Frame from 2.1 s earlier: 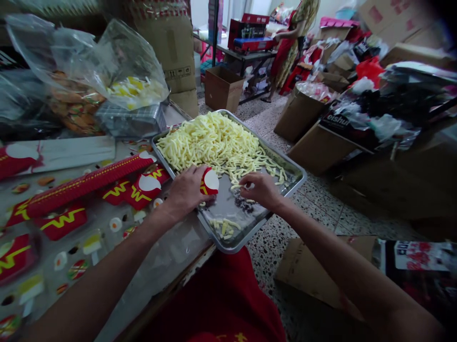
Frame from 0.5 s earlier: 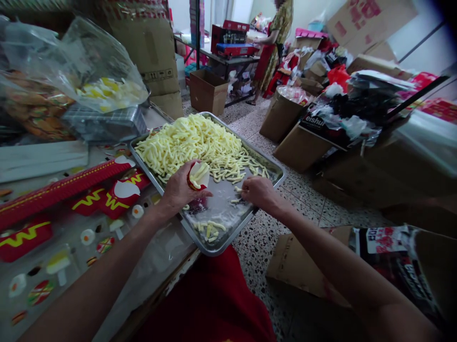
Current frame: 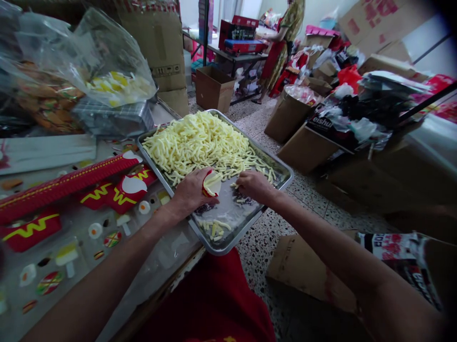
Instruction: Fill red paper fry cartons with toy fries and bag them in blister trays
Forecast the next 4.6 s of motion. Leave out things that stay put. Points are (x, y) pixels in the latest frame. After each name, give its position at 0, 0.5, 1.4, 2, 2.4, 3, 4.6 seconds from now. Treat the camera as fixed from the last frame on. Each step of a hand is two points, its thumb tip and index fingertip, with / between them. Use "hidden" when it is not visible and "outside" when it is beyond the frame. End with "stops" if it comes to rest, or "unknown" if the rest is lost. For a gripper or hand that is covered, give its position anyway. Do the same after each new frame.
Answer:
red paper fry carton: (211, 184) (209, 183) (96, 250) outside outside outside hidden
left hand: (219, 201)/(214, 171) (213, 187)/(209, 175) (124, 245)/(82, 231) outside unknown
right hand: (242, 188)/(240, 190) (211, 179)/(211, 186) (70, 261)/(95, 246) outside outside (29, 266)/(29, 263) (251, 167)/(240, 164)

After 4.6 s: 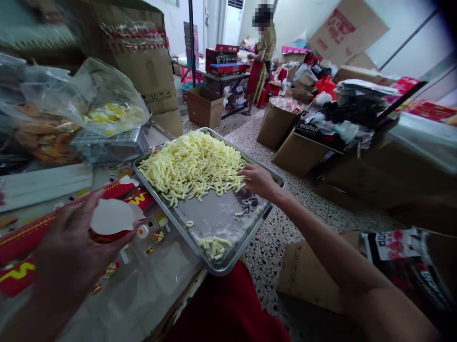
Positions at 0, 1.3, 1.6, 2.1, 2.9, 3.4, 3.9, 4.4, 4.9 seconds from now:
red paper fry carton: hidden (216, 217) (227, 217) (217, 210) (223, 204) (227, 203) (224, 202) stops
small bunch of yellow toy fries: hidden (239, 190) (245, 187) (217, 207) (221, 207) (220, 205) stops
right hand: (244, 180)/(234, 178) (244, 192)/(244, 190) (245, 191)/(247, 191) (218, 204)/(217, 210) (259, 191)/(248, 186) (241, 190)/(240, 187) (221, 202)/(216, 202) (263, 173)/(260, 172) (265, 186)/(267, 182)

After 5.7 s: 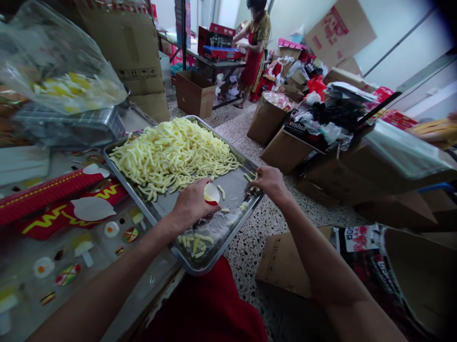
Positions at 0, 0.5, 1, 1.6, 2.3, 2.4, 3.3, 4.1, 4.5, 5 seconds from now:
red paper fry carton: (211, 195) (214, 197) (201, 200) (68, 322) outside outside outside stops
red paper fry carton: (87, 210) (87, 210) (87, 210) (87, 210) (87, 210) (87, 210) (123, 245) (138, 236) (152, 228) (189, 206)
left hand: (218, 207)/(212, 181) (220, 210)/(213, 183) (205, 200)/(200, 182) (125, 287)/(63, 281) outside outside (126, 256)/(100, 219) (151, 243)/(121, 210) (159, 238)/(140, 203) (183, 218)/(180, 191)
right hand: (252, 183)/(255, 177) (246, 181)/(247, 181) (203, 201)/(199, 211) (92, 334)/(83, 321) outside outside (190, 203)/(186, 204) (231, 205)/(231, 208) (216, 196)/(220, 191) (211, 197)/(212, 198)

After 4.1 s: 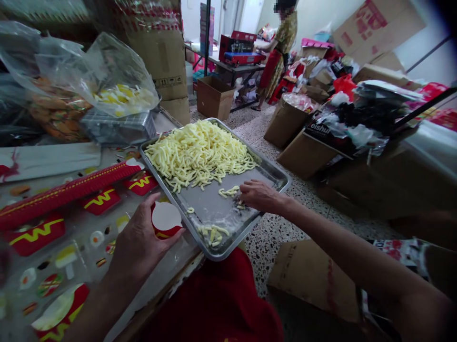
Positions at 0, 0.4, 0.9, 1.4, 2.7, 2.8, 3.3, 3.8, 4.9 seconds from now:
red paper fry carton: (166, 219) (177, 214) (208, 200) (219, 209) (211, 212) (223, 210) (202, 215) (178, 222) (187, 221)
small bunch of yellow toy fries: (229, 192) (228, 191) (224, 191) (218, 206) hidden hidden hidden (173, 224) (184, 222)
left hand: (178, 225)/(158, 194) (186, 221)/(173, 190) (204, 208)/(202, 184) (222, 218)/(228, 193) (216, 222)/(208, 189) (224, 223)/(217, 192) (230, 220)/(231, 195) (190, 221)/(175, 193) (202, 225)/(190, 195)
right hand: (247, 201)/(248, 205) (234, 192)/(237, 187) (229, 193)/(230, 194) (223, 209)/(214, 211) (237, 191)/(235, 190) (235, 203)/(231, 205) (230, 217)/(230, 217) (211, 189)/(205, 184) (260, 174)/(256, 175)

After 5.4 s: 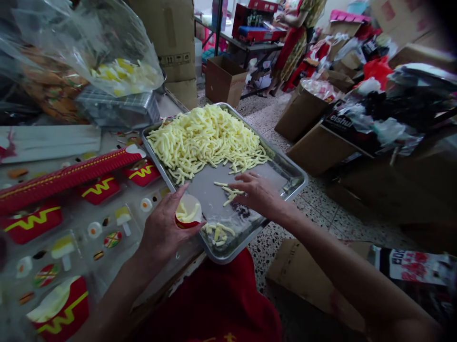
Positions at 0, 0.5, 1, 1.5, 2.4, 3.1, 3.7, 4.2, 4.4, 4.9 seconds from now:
red paper fry carton: (188, 212) (200, 215) (205, 211) (135, 292) (119, 281) (117, 268) stops
red paper fry carton: hidden hidden hidden hidden hidden (129, 156) (159, 169) (158, 175) (167, 186) (224, 192)
long stack of nested red cartons: (70, 177) (70, 177) (70, 177) (70, 177) (70, 177) (44, 189) (59, 191) (41, 193) (70, 187) (70, 187)
left hand: (202, 219)/(190, 184) (210, 223)/(204, 185) (210, 216)/(208, 184) (165, 273)/(126, 246) (138, 294)/(106, 259) (138, 170)/(127, 145) (158, 190)/(147, 156) (165, 192)/(160, 173) (181, 200)/(170, 167) (228, 210)/(223, 180)
right hand: (235, 197)/(228, 186) (233, 197)/(230, 198) (214, 208)/(204, 214) (145, 286)/(144, 283) (117, 254)/(116, 246) unknown

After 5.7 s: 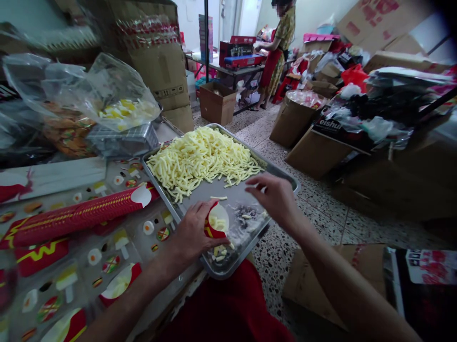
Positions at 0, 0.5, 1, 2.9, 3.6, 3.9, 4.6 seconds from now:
red paper fry carton: (216, 221) (197, 224) (204, 205) (185, 210) (190, 209) (187, 208) (156, 263)
small bunch of yellow toy fries: (216, 223) (197, 226) (205, 203) hidden hidden hidden hidden
left hand: (231, 241)/(221, 201) (210, 238)/(199, 198) (213, 217)/(200, 188) (196, 219)/(183, 190) (201, 219)/(187, 191) (197, 214)/(180, 189) (176, 262)/(140, 233)
right hand: (244, 193)/(241, 191) (233, 182)/(230, 184) (222, 178)/(228, 180) unknown

